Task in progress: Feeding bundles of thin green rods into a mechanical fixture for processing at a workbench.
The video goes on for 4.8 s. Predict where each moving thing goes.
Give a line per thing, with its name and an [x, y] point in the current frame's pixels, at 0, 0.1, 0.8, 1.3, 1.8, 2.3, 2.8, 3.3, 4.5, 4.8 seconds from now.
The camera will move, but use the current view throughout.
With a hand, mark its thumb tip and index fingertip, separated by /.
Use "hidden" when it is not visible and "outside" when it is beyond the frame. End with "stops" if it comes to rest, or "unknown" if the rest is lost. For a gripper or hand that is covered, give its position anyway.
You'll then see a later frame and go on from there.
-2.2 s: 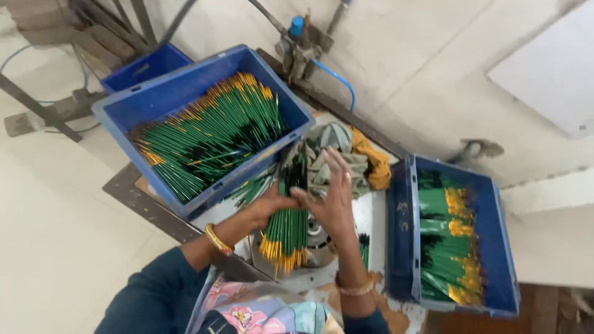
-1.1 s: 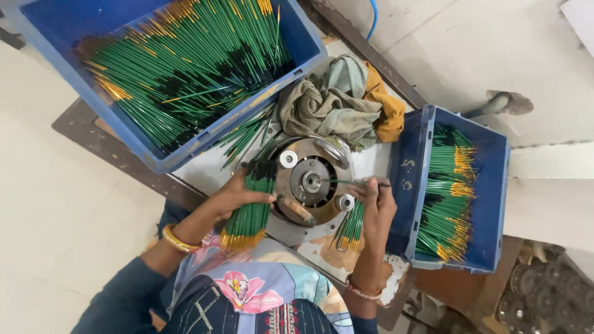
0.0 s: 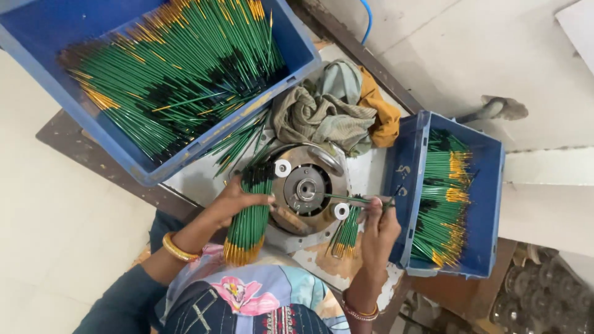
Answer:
large bundle of green rods: [251, 213] [247, 225] [256, 221] [241, 230] [247, 223] [246, 232] [245, 236] [266, 216] [245, 228] [268, 233]
small bunch of green rods: [364, 201] [372, 220] [291, 211] [321, 194] [357, 216] [341, 210] [325, 202] [297, 217] [370, 221] [317, 224]
left hand: [271, 206]/[270, 188] [269, 207]/[267, 187] [279, 227]/[282, 192] [260, 218]/[258, 190] [270, 216]/[269, 186] [268, 222]/[267, 200] [267, 222]/[264, 195] [283, 228]/[286, 194] [262, 217]/[259, 204] [287, 240]/[284, 204]
right hand: [372, 203]/[363, 205] [381, 217]/[374, 216] [297, 213]/[305, 201] [315, 193]/[320, 190] [341, 208]/[334, 208] [326, 199]/[319, 200] [322, 208]/[329, 195] [290, 220]/[304, 219] [369, 227]/[375, 225] [307, 232]/[318, 219]

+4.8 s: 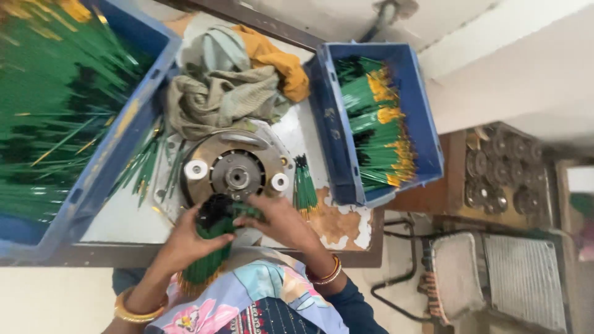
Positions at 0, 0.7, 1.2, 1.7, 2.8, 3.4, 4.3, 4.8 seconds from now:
large bundle of green rods: [209, 239] [183, 245] [182, 240] [184, 246] [185, 241] [187, 246] [196, 230] [182, 246]
small bunch of green rods: [248, 212] [249, 175] [251, 202] [255, 177] [270, 192] [254, 193] [241, 213] [244, 179]
left hand: [231, 237]/[216, 203] [196, 223]/[185, 198] [206, 233]/[202, 203] [196, 221]/[180, 199] [207, 228]/[201, 202] [210, 232]/[201, 202] [217, 236]/[213, 200] [196, 226]/[183, 200]
right hand: [240, 224]/[247, 207] [250, 183]/[253, 175] [237, 215]/[244, 208] [244, 182]/[248, 176] [244, 206]/[245, 197] [237, 193]/[237, 188] [233, 222]/[247, 212] [244, 187]/[243, 173]

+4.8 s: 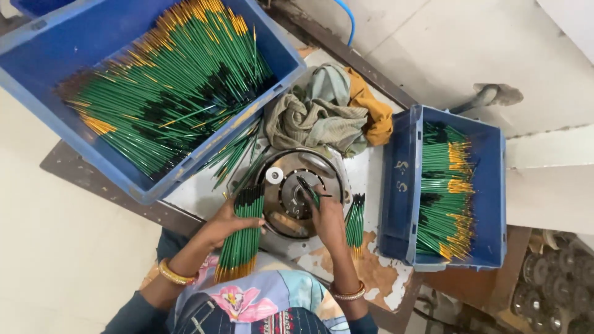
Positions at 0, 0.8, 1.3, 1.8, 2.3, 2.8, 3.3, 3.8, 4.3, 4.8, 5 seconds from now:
large bundle of green rods: [240, 236] [243, 234] [247, 231] [241, 239] [249, 235] [254, 230] [249, 233] [234, 240] [253, 232] [246, 238] [259, 232]
small bunch of green rods: [312, 196] [314, 194] [318, 221] [318, 203] [331, 210] [322, 212] [362, 219] [311, 201] [344, 222] [322, 205] [294, 225]
left hand: [259, 222]/[253, 195] [259, 222]/[254, 196] [271, 233]/[275, 201] [261, 227]/[255, 196] [270, 220]/[262, 198] [280, 229]/[277, 200] [269, 220]/[263, 197] [250, 225]/[250, 210] [276, 232]/[273, 200] [265, 227]/[254, 200] [278, 241]/[280, 217]
right hand: [310, 203]/[313, 191] [316, 209]/[320, 194] [301, 226]/[308, 221] [312, 211]/[315, 195] [334, 210]/[340, 204] [313, 208]/[312, 202] [334, 207]/[355, 202] [312, 206]/[316, 194] [311, 227]/[316, 218] [311, 209]/[312, 198] [284, 232]/[297, 225]

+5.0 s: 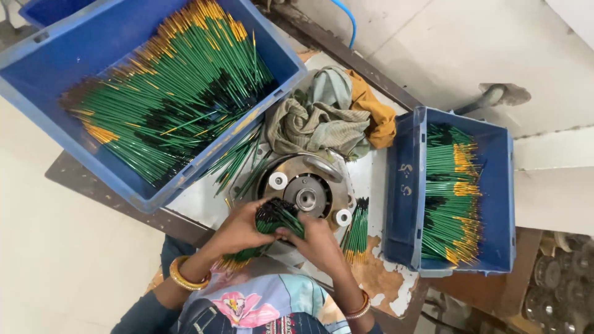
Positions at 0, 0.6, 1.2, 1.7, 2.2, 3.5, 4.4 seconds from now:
large bundle of green rods: [258, 230] [242, 236] [237, 234] [247, 232] [240, 236] [249, 229] [249, 232]
small bunch of green rods: [293, 224] [315, 201] [311, 196] [312, 220] [314, 198] [318, 197] [311, 196]
left hand: [277, 240]/[279, 215] [259, 225]/[253, 198] [256, 218]/[253, 201] [270, 237]/[278, 213] [257, 225]/[254, 203] [270, 219]/[265, 207] [267, 224]/[265, 199]
right hand: [283, 230]/[296, 223] [309, 208]/[314, 190] [315, 212]/[318, 193] [291, 227]/[305, 222] [310, 206]/[313, 191] [324, 202]/[331, 197] [318, 207]/[324, 189]

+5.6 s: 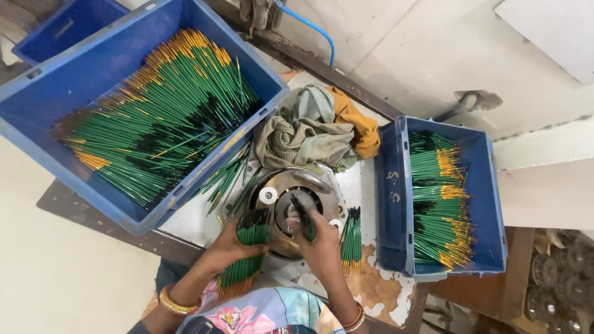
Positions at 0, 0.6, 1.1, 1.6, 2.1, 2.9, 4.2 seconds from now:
large bundle of green rods: [244, 254] [238, 257] [251, 241] [245, 254] [241, 253] [246, 253] [260, 240]
small bunch of green rods: [305, 221] [299, 214] [335, 220] [313, 220] [303, 214] [306, 221] [288, 244]
left hand: [265, 249]/[261, 223] [252, 245]/[251, 230] [271, 237]/[262, 225] [263, 251]/[259, 225] [260, 240]/[257, 223] [264, 241]/[262, 231] [271, 255]/[274, 232]
right hand: [297, 221]/[299, 210] [304, 222]/[307, 206] [314, 228]/[317, 223] [300, 218]/[304, 210] [307, 228]/[310, 207] [306, 231]/[309, 213] [277, 250]/[289, 238]

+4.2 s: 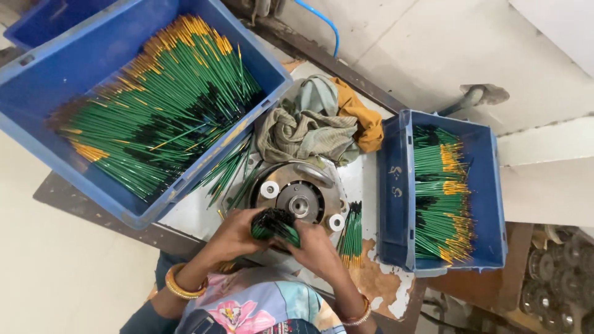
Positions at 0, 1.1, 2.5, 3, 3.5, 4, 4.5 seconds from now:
large bundle of green rods: [260, 230] [260, 234] [246, 233] [248, 242] [227, 218] [238, 241] [243, 230]
small bunch of green rods: [289, 235] [310, 216] [390, 225] [427, 214] hidden hidden hidden
few thin green rods: hidden hidden hidden hidden [343, 199] [317, 203] [315, 222]
left hand: [271, 246]/[275, 222] [279, 231]/[280, 213] [262, 226]/[259, 219] [260, 242]/[261, 230] [244, 202]/[240, 204] [250, 232]/[251, 218] [266, 227]/[259, 205]
right hand: [277, 240]/[290, 229] [301, 204]/[298, 199] [380, 232]/[387, 218] [409, 204]/[419, 197] [357, 200]/[348, 200] [310, 198]/[310, 197] [306, 230]/[303, 222]

